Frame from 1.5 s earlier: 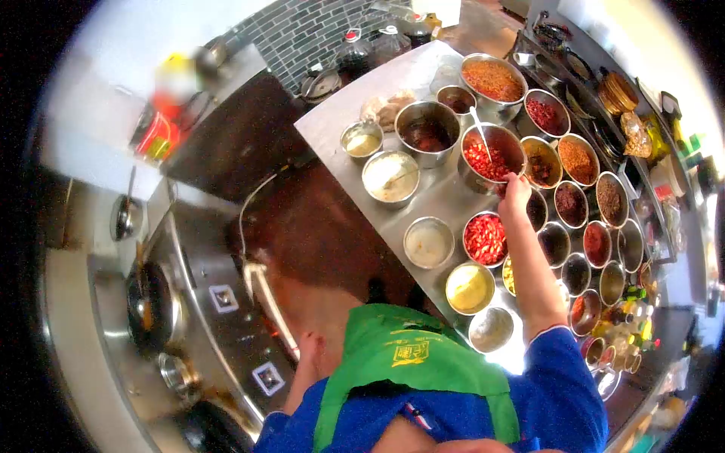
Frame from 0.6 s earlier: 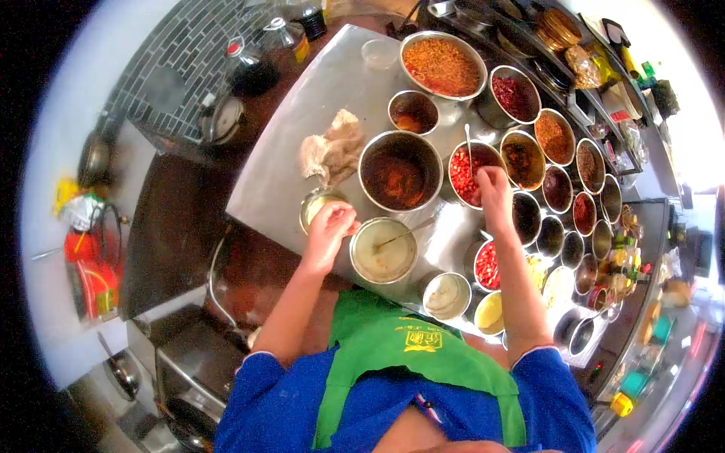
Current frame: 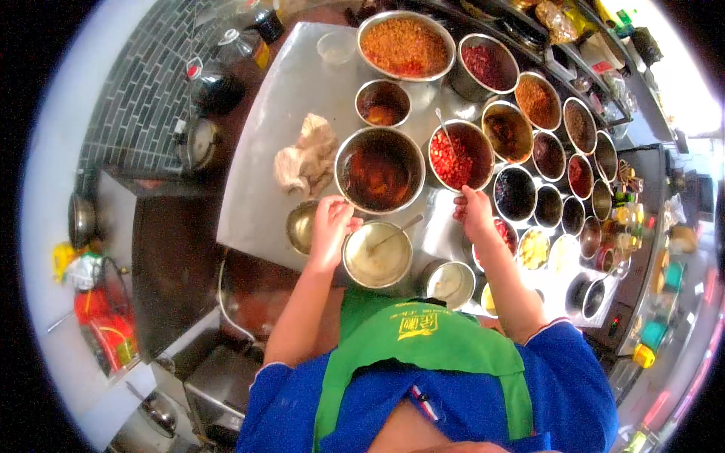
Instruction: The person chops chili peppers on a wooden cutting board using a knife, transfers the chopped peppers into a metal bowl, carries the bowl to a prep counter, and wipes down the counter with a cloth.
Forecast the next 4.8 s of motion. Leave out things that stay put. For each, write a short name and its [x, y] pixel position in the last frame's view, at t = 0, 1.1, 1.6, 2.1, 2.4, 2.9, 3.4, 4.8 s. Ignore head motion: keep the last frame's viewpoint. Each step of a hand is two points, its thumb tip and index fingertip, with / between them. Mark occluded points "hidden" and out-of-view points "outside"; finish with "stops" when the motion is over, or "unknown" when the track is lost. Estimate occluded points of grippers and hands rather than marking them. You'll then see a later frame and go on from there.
steel pot of chopped red chilies with spoon: [460, 156] [463, 178] [463, 178] [463, 178] [463, 178] [463, 178] [463, 178] [457, 194]
large steel pot of dark sauce: [379, 170] [379, 170] [379, 170] [379, 170] [379, 170] [379, 170] [379, 170] [441, 119]
small steel pot of red-brown sauce: [383, 104] [383, 104] [383, 104] [383, 104] [383, 104] [383, 104] [380, 104] [336, 120]
left hand: [350, 205]/[345, 199] [354, 238]/[348, 230] [360, 245]/[352, 233] [348, 217]/[333, 206] [348, 217]/[334, 206] [287, 249]/[282, 242] [272, 274]/[271, 271] [414, 137]/[414, 137]
right hand: [465, 186]/[461, 189] [466, 237]/[462, 244] [471, 260]/[470, 263] [470, 265]/[467, 265] [488, 212]/[487, 203] [422, 109]/[429, 102] [389, 97]/[401, 103] [486, 216]/[491, 209]

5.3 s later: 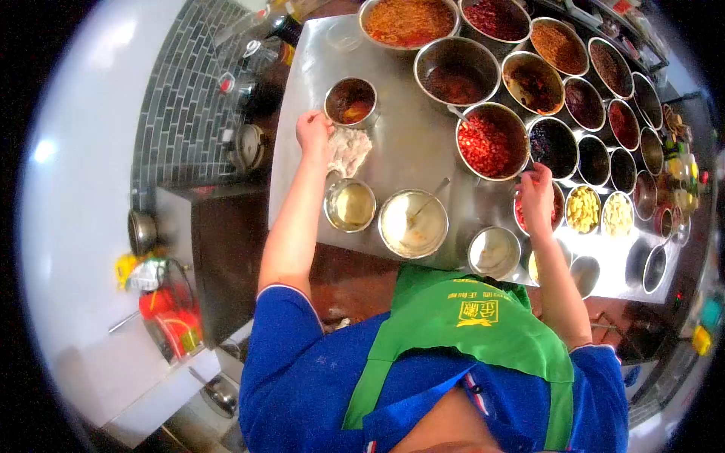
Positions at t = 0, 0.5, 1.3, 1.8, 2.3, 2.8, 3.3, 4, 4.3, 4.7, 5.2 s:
small steel pot of red-brown sauce: [350, 102] [362, 96] [391, 85] stops
beige wiping cloth: [349, 151] [349, 151] [387, 143] [304, 126] [308, 138] stops
left hand: [325, 114]/[324, 110] [343, 105]/[342, 102] [420, 168]/[428, 159] [338, 112]/[334, 100] [382, 197]/[380, 191] [470, 262]/[464, 258] [471, 250]/[462, 254] [495, 185]/[482, 172] [497, 193]/[482, 171] [499, 232]/[503, 215] [510, 240]/[510, 224]
right hand: [526, 175]/[533, 165] [504, 229]/[506, 220] [504, 242]/[505, 237] [522, 253]/[524, 246] [525, 276]/[529, 280] [531, 290]/[531, 288] [554, 304]/[552, 307] [548, 298]/[549, 295] [537, 305]/[539, 303] [550, 316]/[546, 320] [580, 289]/[573, 295]

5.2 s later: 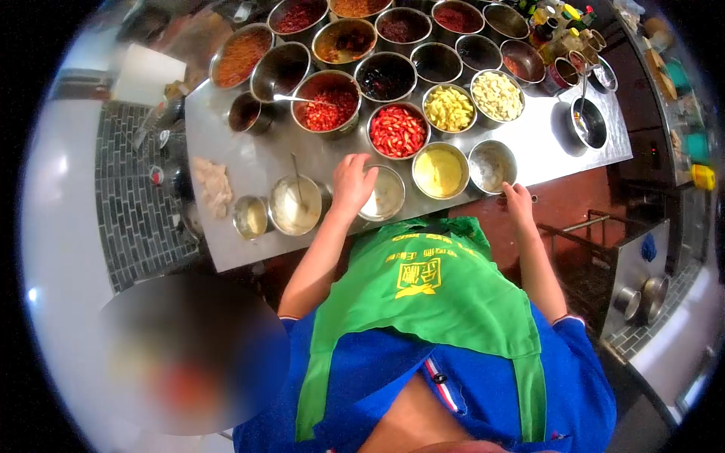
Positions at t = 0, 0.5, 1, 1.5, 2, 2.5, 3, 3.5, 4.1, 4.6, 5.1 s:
steel pot of white seasoning with spoon: [296, 205] [296, 205] [295, 206] [319, 217] [319, 217] [319, 217] [319, 217] [319, 217] [319, 217] [318, 217] [326, 215]
steel bowl of white powder: [382, 193] [382, 193] [382, 193] [382, 193] [382, 193] [382, 193] [390, 201] [418, 187] [436, 178] stops
steel bowl of yellow powder: [439, 170] [439, 170] [439, 170] [439, 170] [439, 170] [439, 170] [439, 170] [439, 170] [439, 170] [481, 153] [484, 161]
steel bowl with a little white seasoning: [492, 166] [492, 168] [493, 169] [493, 169] [493, 169] [493, 169] [493, 168] [513, 167] [529, 161] stops
left hand: [374, 170]/[366, 157] [377, 191]/[366, 179] [307, 227]/[315, 229] [328, 240]/[332, 241] [345, 284]/[343, 281] [344, 280]/[339, 272] [372, 218]/[368, 212] [403, 201]/[399, 193] [385, 238]/[387, 237] [316, 247]/[321, 245] [330, 242]/[331, 240]
right hand: [505, 182]/[504, 193] [506, 184]/[501, 189] [489, 236]/[492, 238] [485, 266]/[490, 265] [480, 271]/[486, 268] [484, 277]/[491, 271] [503, 187]/[501, 194] [529, 179]/[527, 186] [514, 191]/[510, 199] [493, 169]/[489, 175] [494, 181]/[490, 186]

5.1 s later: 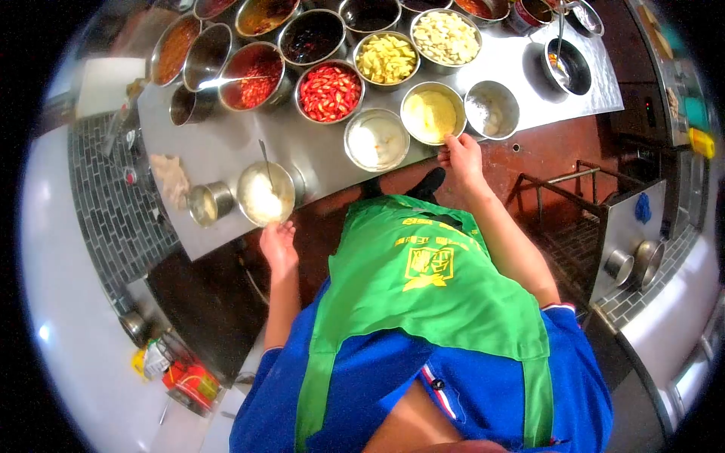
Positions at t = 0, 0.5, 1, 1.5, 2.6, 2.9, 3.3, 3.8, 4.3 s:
small steel pot of yellow oil: [207, 204] [207, 204] [207, 204] [204, 205] [265, 144] [265, 144] [264, 144] [248, 153] [248, 153]
steel pot of white seasoning with spoon: [266, 194] [306, 175] [313, 170] stops
left hand: [275, 221]/[277, 218] [312, 207]/[316, 204] [356, 242]/[354, 228] [217, 214]/[223, 212] [279, 193]/[283, 189] [298, 219]/[298, 215] [260, 169]/[262, 167] [243, 182]/[246, 179] [161, 179]/[154, 182]
right hand: [447, 134]/[444, 141] [454, 133]/[450, 143] [462, 208]/[453, 214] [467, 224]/[469, 222] [463, 238]/[466, 236] stops

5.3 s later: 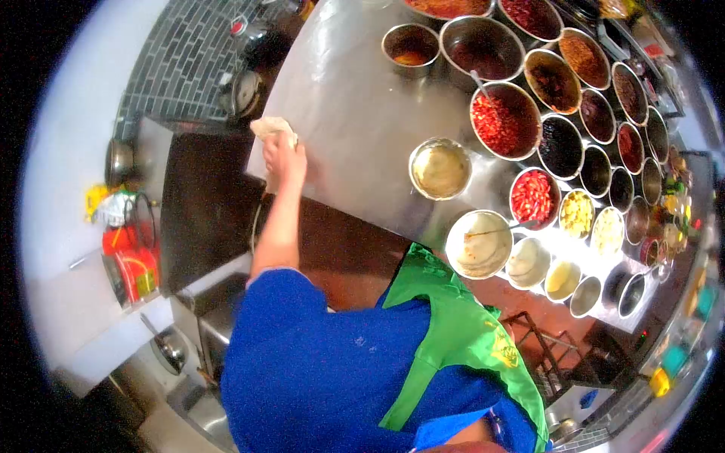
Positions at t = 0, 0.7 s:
beige wiping cloth: [274, 136] [326, 149]
left hand: [298, 146]/[286, 134] [433, 177]/[434, 161]

